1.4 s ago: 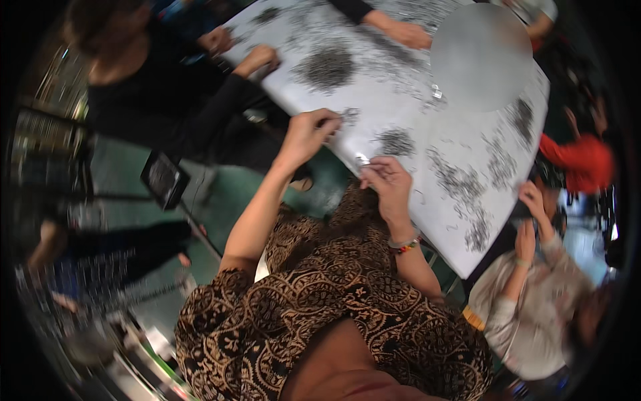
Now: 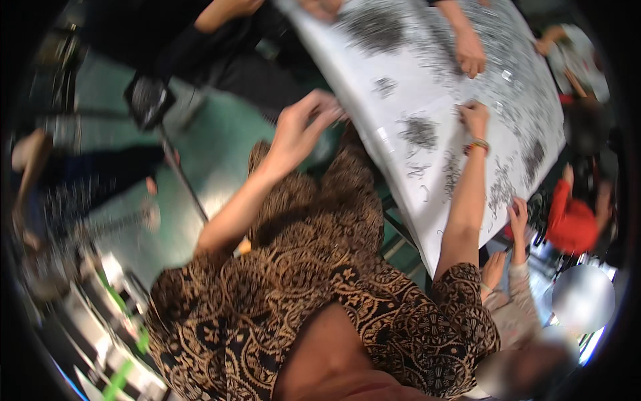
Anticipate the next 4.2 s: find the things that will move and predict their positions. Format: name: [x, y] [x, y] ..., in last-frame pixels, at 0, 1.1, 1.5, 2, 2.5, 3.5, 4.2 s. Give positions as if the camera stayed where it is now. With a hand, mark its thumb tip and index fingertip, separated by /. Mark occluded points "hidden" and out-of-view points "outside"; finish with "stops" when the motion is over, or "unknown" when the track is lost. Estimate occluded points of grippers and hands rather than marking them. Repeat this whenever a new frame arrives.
chain of linked metal hooks: [337, 113] [357, 118] [355, 144] [353, 145] [367, 124] [350, 109] [374, 133]
small silver metal hook: hidden hidden hidden hidden hidden [456, 117] [387, 128]
left hand: [335, 110]/[336, 108] [351, 122]/[352, 115] [345, 49]/[342, 49] [330, 34]/[334, 33] [363, 110]/[365, 105] [347, 107]/[349, 105] [370, 137]/[372, 124]
right hand: [458, 107]/[461, 110] [369, 104]/[371, 100] [363, 140]/[363, 137] [359, 140]/[356, 135] [372, 128]/[372, 119] [458, 122]/[457, 120] [393, 124]/[398, 97]

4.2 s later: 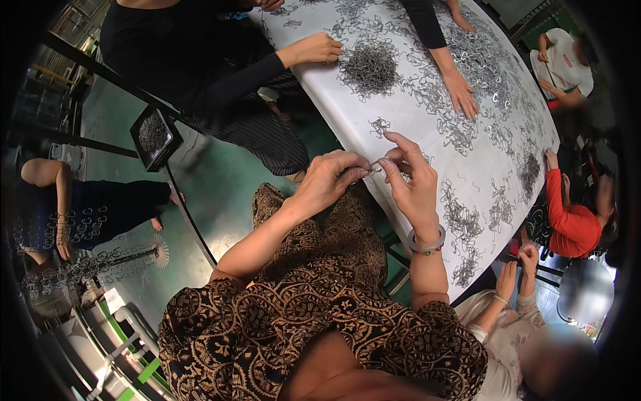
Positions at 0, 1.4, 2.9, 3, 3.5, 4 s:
left hand: [365, 175]/[366, 164] [369, 171]/[370, 164] [345, 150]/[349, 134] [340, 119]/[345, 109] [340, 92]/[338, 89] [364, 165]/[367, 156]
right hand: [383, 161]/[385, 137] [376, 171]/[378, 164] [368, 171]/[380, 155] [367, 171]/[379, 155] [371, 171]/[383, 155] [373, 171]/[389, 155]

